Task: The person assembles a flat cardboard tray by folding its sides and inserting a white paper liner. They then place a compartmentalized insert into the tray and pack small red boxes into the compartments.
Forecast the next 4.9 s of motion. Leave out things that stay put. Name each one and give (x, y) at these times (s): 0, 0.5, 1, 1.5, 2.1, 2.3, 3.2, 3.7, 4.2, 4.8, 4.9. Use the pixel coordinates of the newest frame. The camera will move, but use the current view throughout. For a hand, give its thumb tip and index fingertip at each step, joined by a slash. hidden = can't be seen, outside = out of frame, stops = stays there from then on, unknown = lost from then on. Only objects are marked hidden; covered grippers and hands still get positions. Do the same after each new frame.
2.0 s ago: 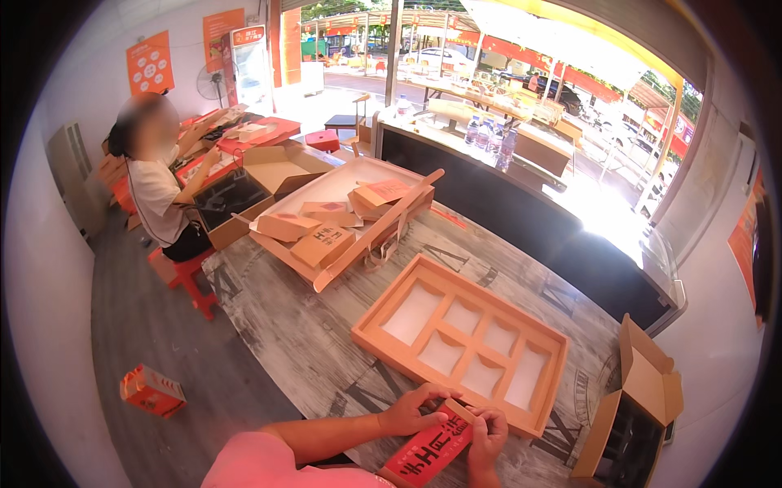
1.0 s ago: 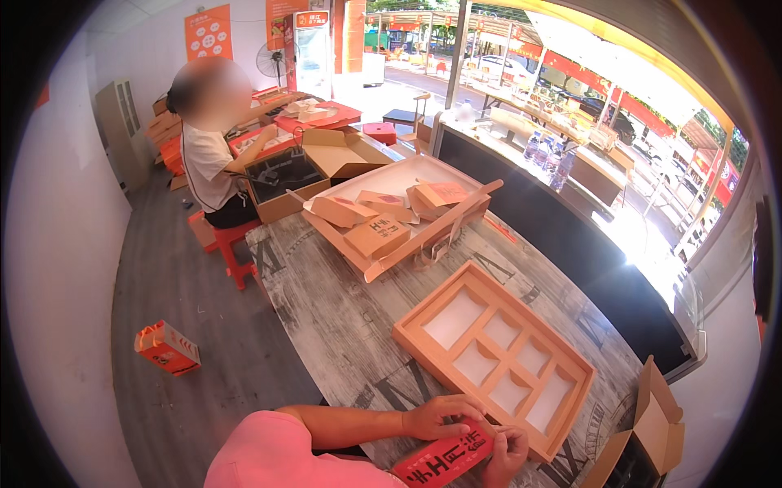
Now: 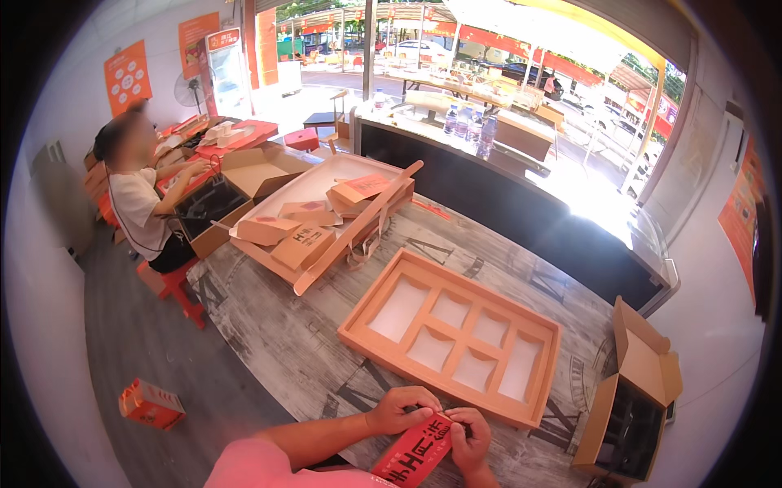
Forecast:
long red and kraft mooncake box: (415, 450) (442, 453) (460, 392) (435, 415) (417, 447) (418, 446) (418, 451) stops
left hand: (429, 411)/(436, 408) (423, 431)/(448, 405) (422, 422)/(431, 390) (425, 413)/(432, 363) (430, 409)/(425, 401) (431, 408)/(423, 403) (430, 409)/(438, 403) (428, 407)/(438, 405) (420, 414)/(429, 414) (415, 426)/(432, 419) (413, 426)/(432, 416)
right hand: (453, 422)/(453, 419) (469, 410)/(459, 411) (459, 429)/(493, 394) (442, 431)/(475, 389) (444, 425)/(451, 411) (448, 424)/(453, 415) (459, 419)/(460, 414) (458, 419)/(458, 416) (449, 423)/(449, 424) (438, 433)/(446, 423) (437, 432)/(446, 423)

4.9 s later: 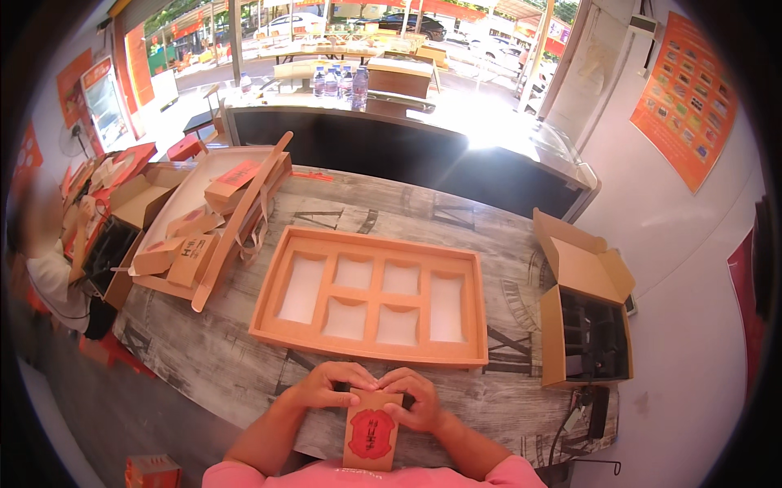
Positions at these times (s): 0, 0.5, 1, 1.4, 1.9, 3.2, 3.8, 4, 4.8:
long red and kraft mooncake box: (371, 431) (398, 383) (394, 356) (376, 344) (364, 347) (387, 399) (392, 401) (405, 377) (367, 324)
left hand: (358, 403)/(373, 388) (345, 394)/(383, 357) (316, 372)/(359, 339) (323, 373)/(330, 321) (366, 399)/(340, 336) (370, 393)/(370, 363) (365, 390)/(360, 351) (355, 404)/(354, 348) (352, 377)/(333, 332)
right hand: (385, 402)/(389, 390) (443, 360)/(445, 352) (430, 366)/(446, 345) (406, 382)/(427, 338) (399, 377)/(370, 370) (421, 406)/(394, 349) (426, 391)/(417, 353) (451, 372)/(447, 339) (436, 361)/(445, 333)

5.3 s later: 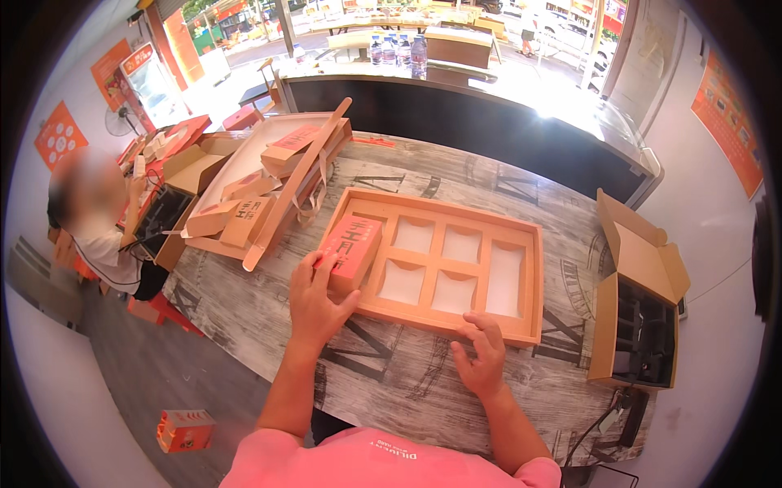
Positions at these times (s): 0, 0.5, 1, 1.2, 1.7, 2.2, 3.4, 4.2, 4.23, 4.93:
small kraft box with red diamond and black characters: (246, 221) (246, 221) (246, 221) (246, 221) (246, 221) (246, 221) (250, 218) (292, 199) (305, 206) (448, 340)
left hand: (354, 292)/(335, 258) (362, 281)/(344, 246) (359, 282)/(355, 261) (350, 278)/(353, 263) (350, 276)/(348, 266) (373, 287)/(367, 264) (256, 238)/(236, 217) (267, 248)/(284, 224) (276, 254)/(299, 231) (421, 390)/(437, 326)
right hand: (456, 343)/(462, 331) (453, 345)/(456, 334) (452, 344)/(454, 335) (452, 344)/(453, 335) (451, 344)/(453, 336) (450, 345)/(452, 338) (441, 357)/(447, 354) (440, 358)/(447, 347) (439, 358)/(447, 345) (442, 372)/(481, 308)

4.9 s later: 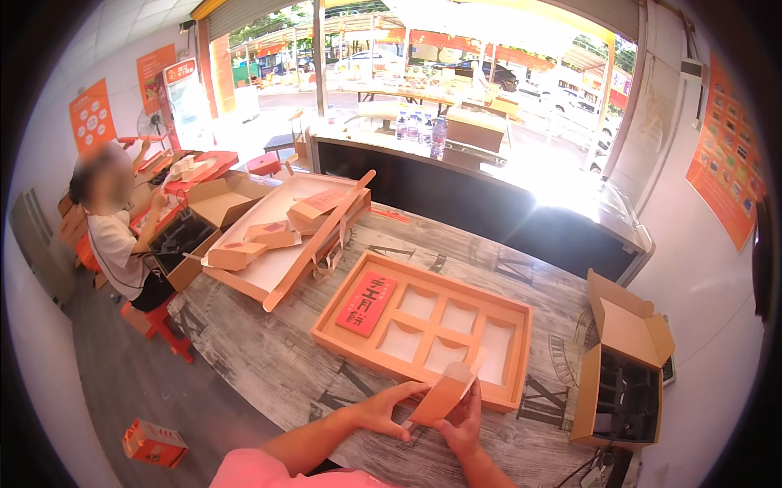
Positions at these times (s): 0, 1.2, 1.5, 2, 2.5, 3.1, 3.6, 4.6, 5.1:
small kraft box with red diamond and black characters: (441, 398) (422, 407) (420, 408) (414, 408) (411, 414) (397, 439) (420, 419) (413, 422) (410, 423)
left hand: (412, 439)/(432, 386) (411, 402)/(414, 381) (410, 397)/(417, 381) (400, 388)/(409, 379) (389, 381)/(412, 377) (409, 400)/(419, 382) (406, 420)/(416, 377) (416, 402)/(419, 380) (418, 403)/(421, 382)
right hand: (433, 424)/(473, 373) (437, 411)/(442, 392) (437, 408)/(441, 394) (432, 416)/(445, 390) (426, 420)/(429, 382) (419, 437)/(409, 408) (441, 424)/(450, 388) (439, 416)/(447, 406) (441, 416)/(447, 409)

